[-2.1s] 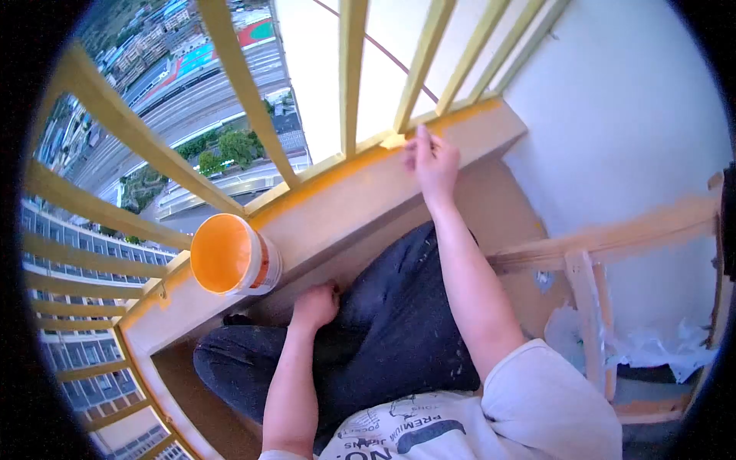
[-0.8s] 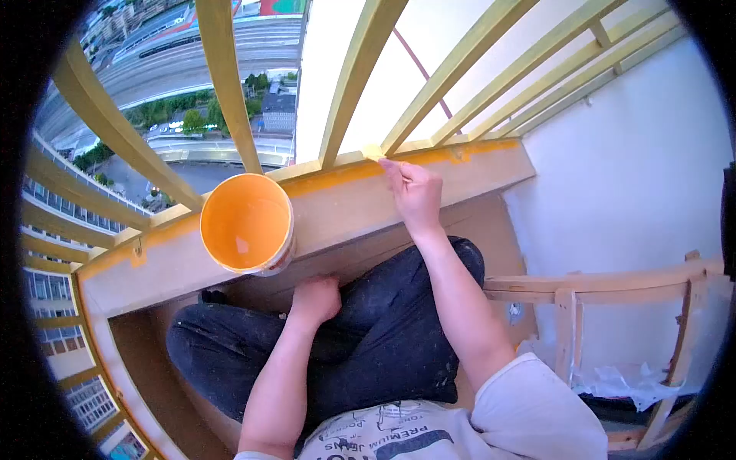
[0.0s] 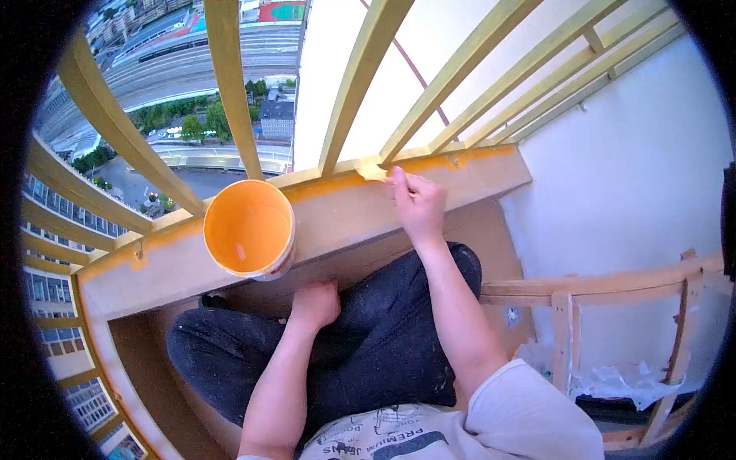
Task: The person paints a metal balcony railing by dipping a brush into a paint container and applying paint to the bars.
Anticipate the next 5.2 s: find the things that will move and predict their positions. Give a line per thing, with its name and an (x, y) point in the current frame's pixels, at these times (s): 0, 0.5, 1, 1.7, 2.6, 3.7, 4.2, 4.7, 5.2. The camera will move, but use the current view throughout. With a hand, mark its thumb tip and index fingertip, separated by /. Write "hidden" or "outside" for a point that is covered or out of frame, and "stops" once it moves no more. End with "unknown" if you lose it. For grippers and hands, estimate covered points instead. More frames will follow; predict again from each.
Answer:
small orange paintbrush: (388, 178) (394, 173) (369, 186) (361, 182) (309, 159) (259, 109) (204, 154) (149, 172) (179, 43)
left hand: (330, 296)/(329, 294) (331, 295)/(327, 293) (332, 295)/(328, 293) (332, 297)/(328, 297) (338, 294)/(340, 292) (339, 297)/(340, 294) (344, 297)/(346, 293) (344, 298)/(348, 296) (345, 290)/(339, 287)
right hand: (389, 172)/(390, 182) (395, 172)/(394, 169) (366, 187)/(369, 180) (373, 173)/(367, 177) (304, 170)/(323, 179) (260, 149)/(229, 124) (202, 164)/(192, 157) (147, 150)/(149, 150) (191, 99)/(169, 64)

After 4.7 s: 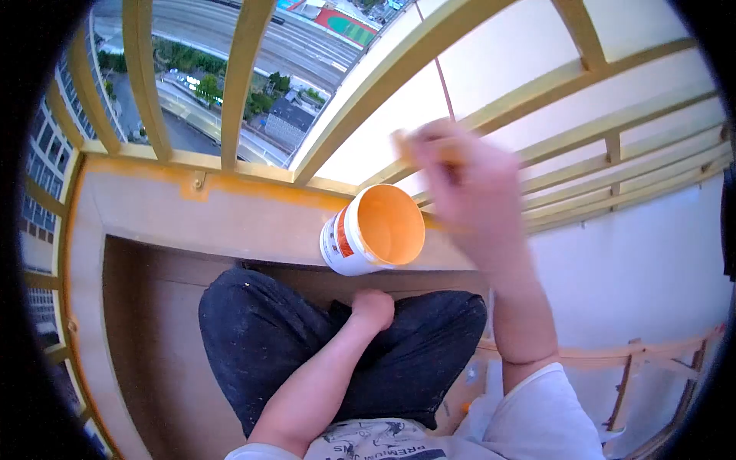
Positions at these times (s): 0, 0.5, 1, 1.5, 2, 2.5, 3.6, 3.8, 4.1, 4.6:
small orange paintbrush: (423, 149) (551, 141) (641, 145) (477, 290) (474, 279) (471, 281) (518, 281) (489, 255) (419, 227) (436, 230)
left hand: (380, 312)/(379, 311) (376, 306)/(366, 302) (375, 307)/(361, 298) (369, 308)/(358, 299) (541, 374)/(528, 362) unknown
right hand: (441, 137)/(443, 139) (539, 169)/(548, 149) (619, 173)/(642, 159) (490, 278)/(476, 275) (488, 276)/(475, 275) (488, 278)/(474, 278) (536, 282)/(524, 276) (511, 252)/(502, 245) (418, 226)/(420, 225) (449, 220)/(439, 216)

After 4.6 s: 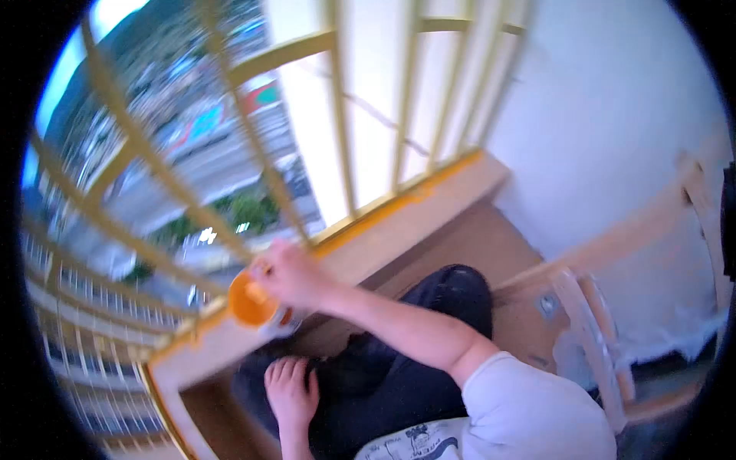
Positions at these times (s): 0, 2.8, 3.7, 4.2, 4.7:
small orange paintbrush: (262, 282) hidden (482, 64) (479, 61) (469, 114)

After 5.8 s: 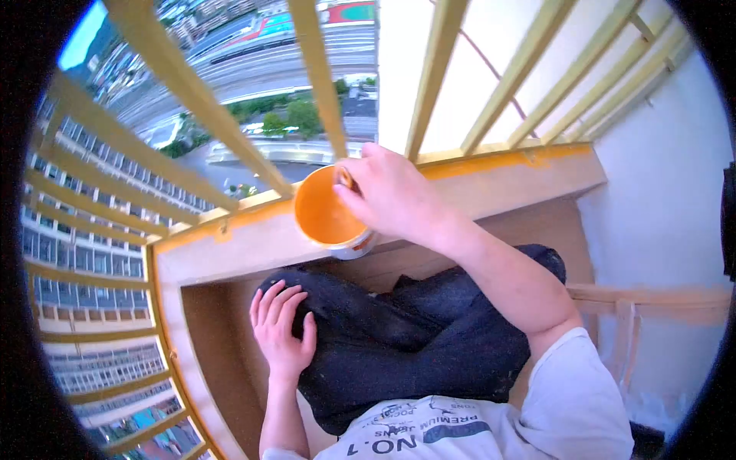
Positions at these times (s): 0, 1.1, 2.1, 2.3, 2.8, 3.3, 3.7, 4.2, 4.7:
small orange paintbrush: (345, 184) (589, 141) (581, 151) (587, 149) (597, 131) (580, 137) (643, 89) (590, 146) (602, 146)
left hand: (308, 315)/(303, 297) (357, 297)/(339, 283) (354, 299)/(337, 286) (356, 299)/(339, 285) (344, 297)/(329, 282) (336, 301)/(322, 285) unknown
right hand: (339, 186)/(348, 180) (583, 136)/(579, 143) (588, 150)/(584, 151) (590, 151)/(589, 149) (591, 141)/(592, 135) (579, 136)/(582, 138) (636, 104)/(636, 97) (598, 143)/(594, 149) (605, 143)/(602, 149)

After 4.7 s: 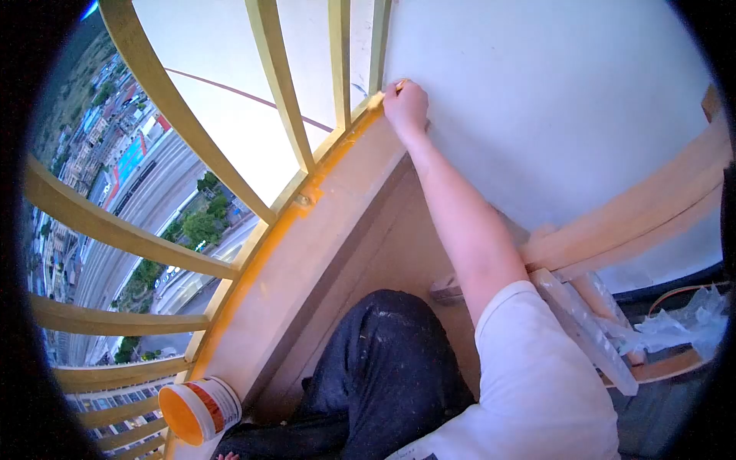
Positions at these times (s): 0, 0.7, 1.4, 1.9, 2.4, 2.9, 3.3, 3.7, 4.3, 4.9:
small orange paintbrush: (386, 93) (374, 95) (373, 93) (376, 61) (376, 113) (331, 136) (337, 138) (342, 138) (377, 121) (375, 125)
right hand: (387, 88)/(391, 95) (370, 100)/(370, 101) (364, 92)/(362, 100) (378, 56)/(376, 57) (363, 103)/(366, 112) (325, 129)/(330, 134) (336, 129)/(336, 142) (336, 131)/(337, 142) (386, 114)/(379, 116) (376, 125)/(369, 124)

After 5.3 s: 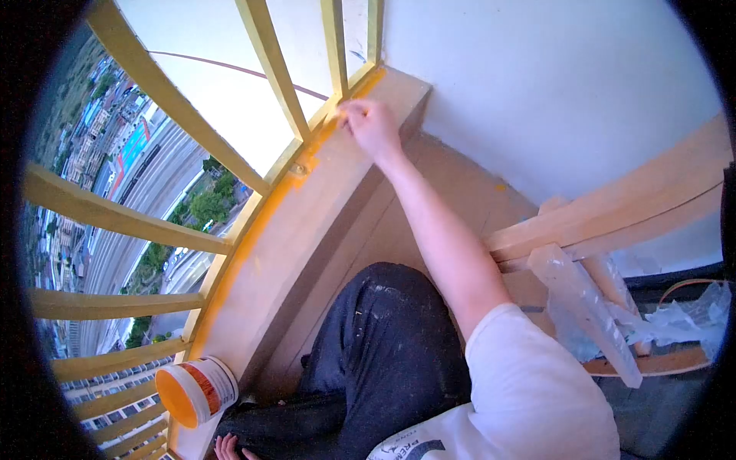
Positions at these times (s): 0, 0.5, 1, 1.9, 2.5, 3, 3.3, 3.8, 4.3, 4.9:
small orange paintbrush: (343, 114) (323, 138) (288, 171) (299, 163) (296, 154) (305, 142) (283, 159) (244, 217) (248, 239) (241, 252)
right hand: (350, 109)/(342, 108) (322, 146)/(312, 148) (294, 160)/(292, 166) (286, 153)/(299, 166) (285, 144)/(302, 159) (287, 140)/(309, 157) (284, 146)/(299, 158) (243, 212)/(259, 210) (248, 241)/(249, 234) (256, 251)/(253, 245)

